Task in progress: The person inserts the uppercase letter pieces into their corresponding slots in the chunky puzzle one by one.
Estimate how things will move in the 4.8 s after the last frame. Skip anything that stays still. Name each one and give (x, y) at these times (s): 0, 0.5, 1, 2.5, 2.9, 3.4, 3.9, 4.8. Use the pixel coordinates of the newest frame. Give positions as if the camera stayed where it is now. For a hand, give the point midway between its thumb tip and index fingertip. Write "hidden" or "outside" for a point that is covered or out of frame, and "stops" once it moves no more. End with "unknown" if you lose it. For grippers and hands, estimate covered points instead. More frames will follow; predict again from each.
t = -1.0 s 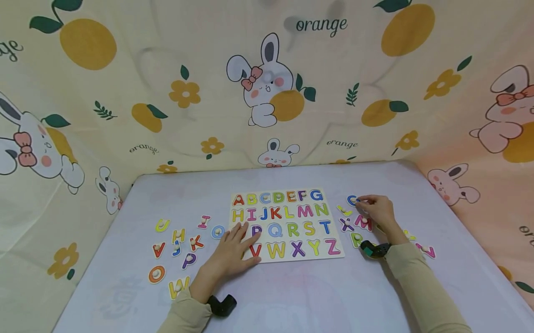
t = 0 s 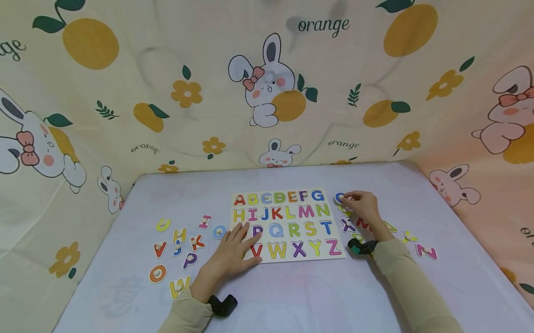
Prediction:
blue letter G piece: (340, 198) (319, 194) stops
right hand: (348, 197) (327, 193) (323, 194) (322, 222) (322, 242) (319, 247) stops

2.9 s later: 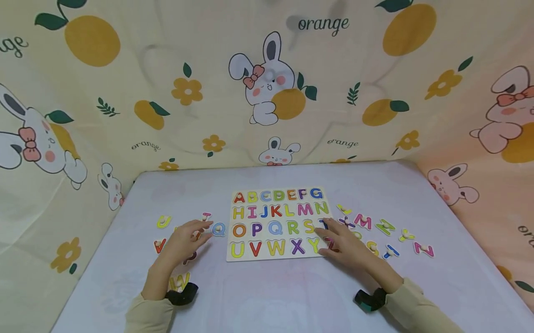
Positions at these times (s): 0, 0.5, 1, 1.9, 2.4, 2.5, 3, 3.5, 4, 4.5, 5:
yellow letter H piece: (180, 232) (180, 232) (180, 231) (181, 227) (191, 217) (197, 214) (232, 212) (238, 213) stops
left hand: (217, 230) (193, 230) (186, 232) (185, 226) (195, 216) (200, 214) (235, 212) (243, 212) (243, 212) (229, 209) (210, 212)

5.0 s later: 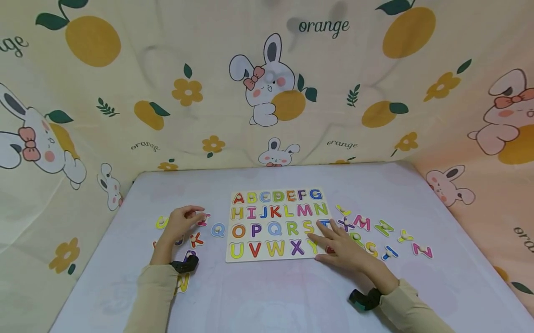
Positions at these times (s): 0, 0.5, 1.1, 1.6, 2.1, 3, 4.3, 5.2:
pink letter I piece: (204, 219) (204, 219) (205, 218) (215, 214) (235, 211) (251, 213) stops
left hand: (210, 212) (209, 217) (210, 217) (220, 214) (237, 211) (255, 212) (248, 210) (210, 216)

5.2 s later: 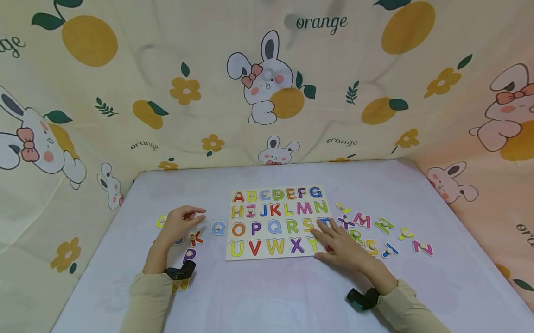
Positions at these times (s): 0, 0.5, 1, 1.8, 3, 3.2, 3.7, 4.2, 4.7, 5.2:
blue letter J piece: (179, 240) (179, 240) (180, 236) (203, 221) (254, 209) (259, 209) stops
left hand: (210, 215) (193, 228) (186, 236) (210, 221) (260, 210) (264, 210) (269, 209) (269, 209) (265, 208) (246, 208)

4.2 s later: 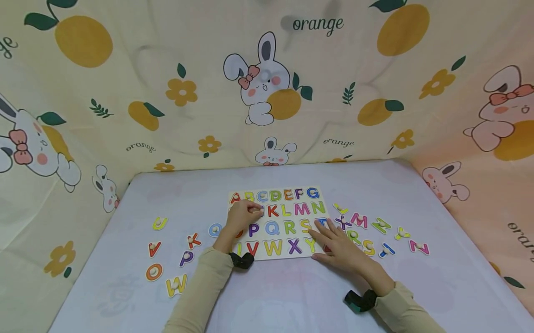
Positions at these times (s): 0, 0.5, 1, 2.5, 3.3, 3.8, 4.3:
red letter K piece: (194, 240) (194, 240) hidden (193, 240) (198, 233) (217, 222) (237, 212)
left hand: (267, 210) (262, 209) (243, 209) (197, 240) (201, 233) (221, 223) (239, 213)

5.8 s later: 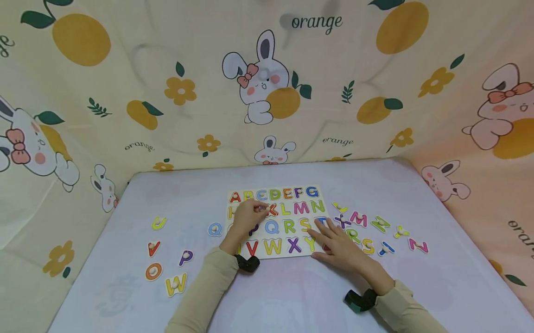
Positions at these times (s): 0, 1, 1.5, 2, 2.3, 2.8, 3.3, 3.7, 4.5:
yellow-green letter L piece: (340, 207) (340, 207) (340, 207) (340, 207) (340, 207) (338, 206) (338, 206) (338, 206) (318, 205)
left hand: (274, 209) (275, 207) (264, 210) (257, 228) (257, 236) (260, 239) stops

